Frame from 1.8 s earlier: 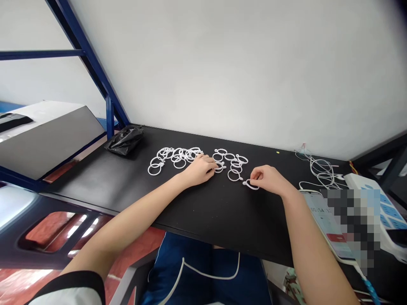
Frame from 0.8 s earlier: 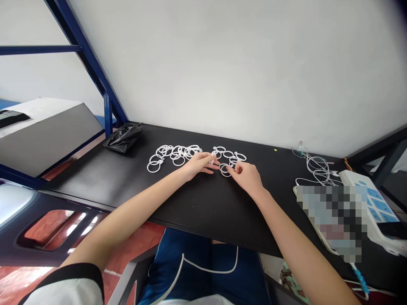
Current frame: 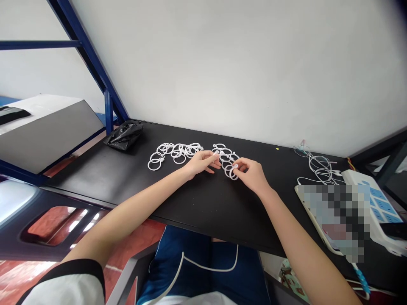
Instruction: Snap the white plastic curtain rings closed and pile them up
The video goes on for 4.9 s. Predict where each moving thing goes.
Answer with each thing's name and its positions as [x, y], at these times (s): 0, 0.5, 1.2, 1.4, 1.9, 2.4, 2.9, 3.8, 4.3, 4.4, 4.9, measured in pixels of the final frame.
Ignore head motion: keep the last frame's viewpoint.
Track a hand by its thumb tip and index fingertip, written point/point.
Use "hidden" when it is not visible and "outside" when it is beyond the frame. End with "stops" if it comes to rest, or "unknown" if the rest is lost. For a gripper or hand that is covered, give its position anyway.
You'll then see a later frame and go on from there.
bunch of white curtain rings: [216, 156] [220, 160] [213, 152] [212, 156] [214, 156] [220, 159] [220, 158] [224, 171] [225, 177] [224, 178] [221, 186]
left hand: [223, 154]/[219, 163] [228, 166]/[227, 168] [220, 154]/[220, 157] [219, 152]/[218, 157] [220, 153]/[221, 157] [227, 165]/[226, 165] [227, 166]/[227, 165] [233, 183]/[236, 187] [225, 185]/[223, 188] [224, 178]/[221, 186] [223, 180]/[221, 189]
right hand: [235, 169]/[233, 168] [227, 163]/[228, 161] [228, 165]/[229, 159] [227, 169]/[224, 163] [231, 162]/[233, 164] [223, 169]/[223, 168] [223, 169]/[226, 168] [227, 172]/[218, 163] [224, 189]/[224, 173] [226, 188]/[227, 173] [225, 186]/[221, 188]

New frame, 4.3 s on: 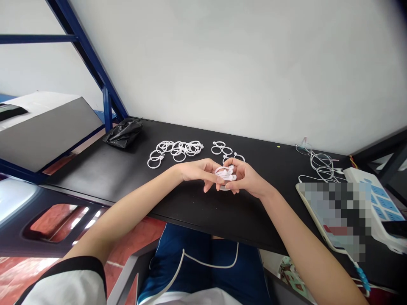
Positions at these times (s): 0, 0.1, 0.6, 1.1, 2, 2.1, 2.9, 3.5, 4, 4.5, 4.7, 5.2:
bunch of white curtain rings: [225, 175] [225, 176] [222, 184] [221, 178] [222, 179] [223, 178] [209, 158] [203, 162] [203, 165] hidden hidden hidden
bunch of white curtain rings: hidden hidden [234, 160] [234, 160] [234, 160] [234, 160] [234, 160] [234, 160] [238, 161] [246, 160] [253, 152] [247, 150]
left hand: [225, 183]/[223, 186] [225, 176]/[222, 184] [224, 178]/[222, 187] [226, 167]/[223, 180] [227, 175]/[220, 183] [227, 178]/[219, 185] [212, 161]/[201, 167] [205, 159]/[203, 157] [221, 157]/[221, 149] [237, 155]/[234, 148] [238, 157]/[236, 151] [239, 157]/[233, 163]
right hand: [224, 188]/[225, 171] [226, 186]/[227, 171] [225, 184]/[222, 186] [224, 180]/[221, 177] [220, 191]/[214, 184] [221, 192]/[216, 186] [258, 144]/[245, 151] [248, 152]/[248, 154] [236, 161]/[235, 160] [241, 161]/[242, 165] [248, 153]/[247, 156] [237, 158]/[238, 154]

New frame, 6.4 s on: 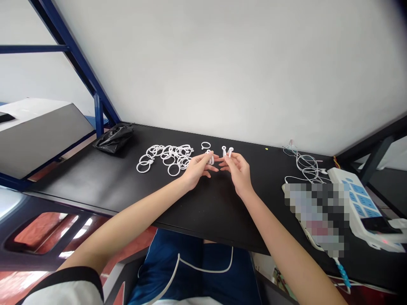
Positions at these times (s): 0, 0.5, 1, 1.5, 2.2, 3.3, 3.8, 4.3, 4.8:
bunch of white curtain rings: [227, 153] [212, 158] [204, 156] [206, 153] [213, 157] [221, 171] [221, 169] [219, 174] [213, 173]
white plastic curtain ring: [206, 145] [206, 145] [203, 145] [222, 155] [218, 156] hidden hidden hidden hidden
left hand: [215, 151]/[219, 158] [217, 157]/[220, 158] [205, 145]/[215, 154] [216, 157]/[220, 157] [222, 163]/[223, 162] [231, 174]/[229, 180] [230, 177]/[230, 182] [216, 179]/[217, 184] [211, 177]/[212, 178]
right hand: [224, 155]/[224, 156] [225, 157]/[220, 160] [201, 150]/[202, 145] [224, 153]/[221, 156] [219, 158]/[219, 157] [217, 161]/[212, 153] [224, 153]/[212, 155] [218, 186]/[220, 174] [216, 180]/[216, 170]

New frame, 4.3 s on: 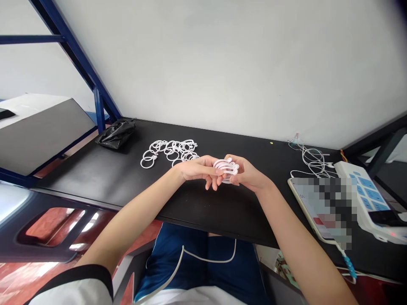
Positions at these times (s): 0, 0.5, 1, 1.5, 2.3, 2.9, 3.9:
bunch of white curtain rings: [227, 169] [221, 168] [217, 178] [219, 165] [218, 158] [213, 164] [214, 164]
left hand: [224, 174]/[224, 179] [219, 172]/[219, 174] [218, 187]/[215, 186] [224, 167]/[218, 167] [216, 163]/[225, 160] [215, 167]/[221, 164] [208, 164]/[220, 165]
right hand: [226, 181]/[226, 169] [224, 175]/[223, 165] [223, 173]/[224, 174] [223, 158]/[224, 165] [214, 162]/[222, 166] [209, 167]/[207, 169] [207, 166]/[206, 172]

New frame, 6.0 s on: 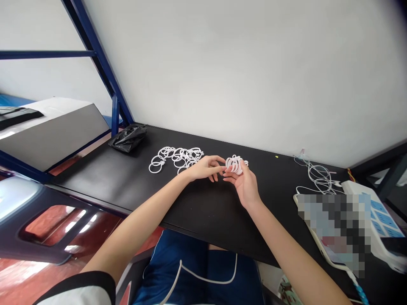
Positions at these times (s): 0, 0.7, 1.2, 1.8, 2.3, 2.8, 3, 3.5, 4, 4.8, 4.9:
bunch of white curtain rings: [235, 164] [225, 169] [226, 168] [229, 166] hidden hidden hidden hidden hidden hidden hidden
pile of white curtain rings: [178, 158] [183, 160] [207, 164] [208, 166] [216, 165] stops
white plastic curtain ring: hidden [199, 187] [199, 187] [199, 187] [199, 187] [199, 187] [199, 187] [210, 183] stops
left hand: [228, 168]/[226, 166] [174, 150]/[172, 147] [205, 159]/[203, 149] [200, 145]/[202, 144] [213, 161]/[211, 153] [205, 161]/[207, 162] [204, 159]/[205, 159] [203, 154]/[203, 153] [199, 151]/[202, 149] [210, 164]/[208, 151] [210, 165]/[209, 152]
right hand: [241, 158]/[230, 167] [234, 165]/[232, 167] [231, 172]/[230, 170] [232, 169]/[232, 169] [227, 173]/[228, 168] [209, 188]/[209, 183] [219, 179]/[216, 180] [219, 180]/[217, 184] [224, 174]/[221, 176] [232, 167]/[237, 160] [232, 167]/[235, 161]

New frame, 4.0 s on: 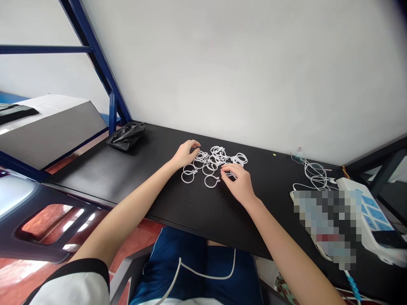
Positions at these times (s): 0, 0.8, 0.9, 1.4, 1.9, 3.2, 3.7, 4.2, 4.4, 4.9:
white plastic curtain ring: [211, 181] [211, 181] [211, 181] [211, 181] [211, 181] [209, 184] [209, 181] [212, 169] [212, 166] [211, 164]
left hand: [198, 150]/[201, 148] [209, 162]/[207, 149] [209, 163]/[208, 150] [206, 160]/[206, 159] [209, 159]/[213, 156] [200, 154]/[203, 150] [210, 150]/[208, 151] [217, 166]/[217, 166] [215, 165]/[216, 164] [214, 161]/[217, 163]
right hand: [222, 171]/[220, 173] [231, 165]/[235, 158] [230, 165]/[234, 159] [233, 167]/[232, 168] [231, 166]/[232, 162] [203, 193]/[209, 193] [208, 187]/[209, 187] [215, 177]/[212, 180] [218, 175]/[214, 179] [223, 170]/[222, 166]

